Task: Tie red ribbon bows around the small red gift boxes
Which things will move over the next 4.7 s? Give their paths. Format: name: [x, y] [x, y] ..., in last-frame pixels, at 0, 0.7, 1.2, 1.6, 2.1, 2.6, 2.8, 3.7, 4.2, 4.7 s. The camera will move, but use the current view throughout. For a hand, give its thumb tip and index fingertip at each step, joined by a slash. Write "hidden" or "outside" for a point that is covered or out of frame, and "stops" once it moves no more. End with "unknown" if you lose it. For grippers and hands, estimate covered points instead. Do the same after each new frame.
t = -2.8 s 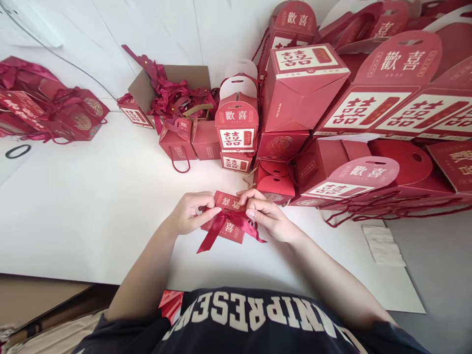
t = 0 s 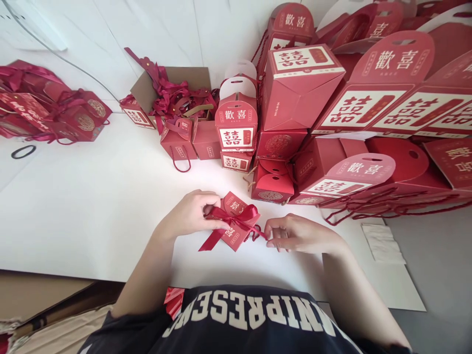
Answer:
small red gift box with ribbon bow: [235, 220] [231, 221] [230, 217] [231, 217] [230, 216] [234, 212] [235, 210] [228, 218] stops
left hand: [229, 226]/[211, 216] [220, 233]/[216, 246] [212, 226]/[203, 237] [211, 228]/[199, 237] [209, 241]/[205, 244] [216, 220]/[217, 212] [217, 216]/[213, 212] [228, 215]/[202, 211] [221, 211]/[199, 218] [219, 218]/[204, 214]
right hand: [271, 243]/[272, 242] [248, 219]/[245, 220] [241, 205]/[255, 210] [241, 208]/[254, 210] [244, 193]/[246, 195] [210, 252]/[213, 251] [211, 245]/[210, 243] [252, 250]/[239, 257] [261, 219]/[259, 225] [239, 231]/[235, 210]

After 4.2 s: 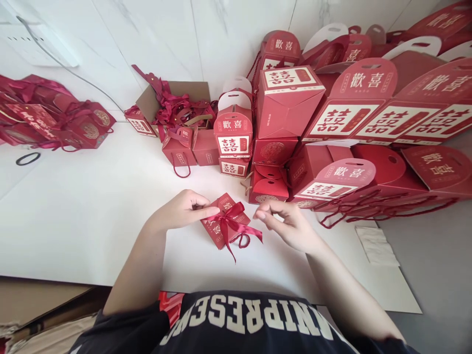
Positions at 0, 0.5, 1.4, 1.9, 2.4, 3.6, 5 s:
small red gift box with ribbon bow: [225, 220] [224, 219] [230, 212] [231, 214] [232, 214] [232, 216] [231, 221]
left hand: [220, 214]/[199, 221] [217, 220]/[204, 217] [236, 236]/[237, 255] [219, 218]/[208, 226] [224, 229]/[219, 236] [216, 215]/[216, 200] [222, 230]/[218, 214]
right hand: [257, 220]/[255, 226] [237, 233]/[233, 213] [238, 221]/[241, 200] [246, 217]/[240, 199] [253, 211]/[245, 211] [253, 221]/[245, 206] [259, 230]/[261, 236]

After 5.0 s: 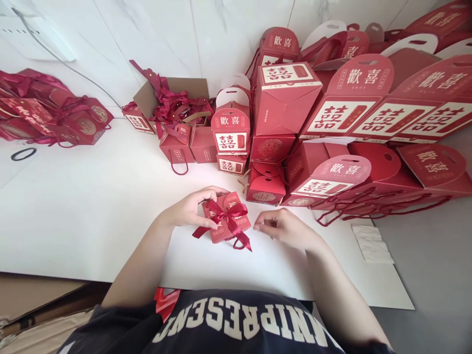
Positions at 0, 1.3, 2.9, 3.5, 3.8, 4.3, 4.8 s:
small red gift box with ribbon bow: [226, 217] [227, 216] hidden [19, 149] stops
left hand: [218, 227]/[214, 211] [218, 228]/[225, 211] unknown
right hand: [255, 227]/[257, 233] [240, 214]/[249, 221] [237, 235]/[231, 234] [241, 227]/[235, 225] stops

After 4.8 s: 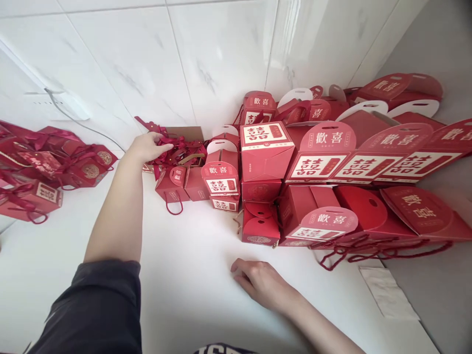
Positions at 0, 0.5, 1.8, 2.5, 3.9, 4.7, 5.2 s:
small red gift box with cord handle: [172, 185] [174, 187] [205, 254] [213, 256] [226, 266] [217, 243] [218, 235]
left hand: [171, 143]/[165, 140] [165, 186]/[160, 191] [197, 249]/[211, 232] [203, 229]/[197, 242] [209, 274]/[218, 238] [215, 258]/[219, 213] [160, 175]/[157, 174]
right hand: [241, 277]/[234, 275] [241, 279]/[235, 275] [236, 246]/[234, 254] [224, 280]/[230, 287] [234, 269]/[226, 242] [218, 262]/[212, 232] [210, 270]/[212, 229]

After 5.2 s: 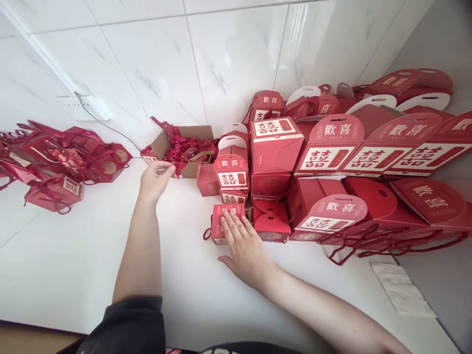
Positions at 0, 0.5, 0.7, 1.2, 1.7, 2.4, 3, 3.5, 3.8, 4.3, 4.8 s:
long red satin ribbon: [174, 167] [165, 161] [165, 162] [172, 161] [242, 252] [309, 229] [330, 237] [426, 336] [395, 335] [267, 276] [264, 282]
left hand: [174, 168]/[171, 167] [161, 156]/[165, 160] [158, 159]/[159, 159] [158, 165]/[164, 163] [240, 265]/[248, 270] [293, 255]/[288, 254] [270, 287]/[264, 286] outside outside [254, 227]/[244, 239] [220, 218]/[227, 222]
right hand: [220, 257]/[222, 219] [223, 252]/[221, 220] [224, 251]/[221, 219] [225, 249]/[221, 219] [235, 242]/[222, 232] [330, 189]/[275, 189] [395, 181]/[318, 186] unknown

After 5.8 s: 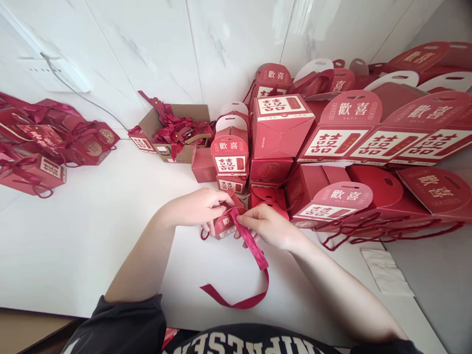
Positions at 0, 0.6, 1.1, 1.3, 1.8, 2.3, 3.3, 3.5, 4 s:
small red gift box with cord handle: [226, 218] [226, 215] [224, 219] [222, 217] [219, 212] [219, 213] [216, 217] stops
long red satin ribbon: [260, 260] [258, 264] [250, 260] [245, 260] stops
left hand: [227, 213]/[236, 212] [230, 213]/[224, 219] [222, 205]/[226, 194] [217, 202]/[220, 198] [210, 194]/[213, 193] [211, 196]/[213, 191] [215, 192]/[221, 189] [214, 196]/[221, 194] [214, 202]/[219, 194]
right hand: [236, 218]/[240, 239] [233, 221]/[244, 242] [238, 208]/[223, 206] [236, 204]/[225, 210] [223, 195]/[219, 209] [222, 195]/[218, 207] [218, 198]/[218, 210] [218, 199]/[217, 210] [217, 197]/[224, 203]

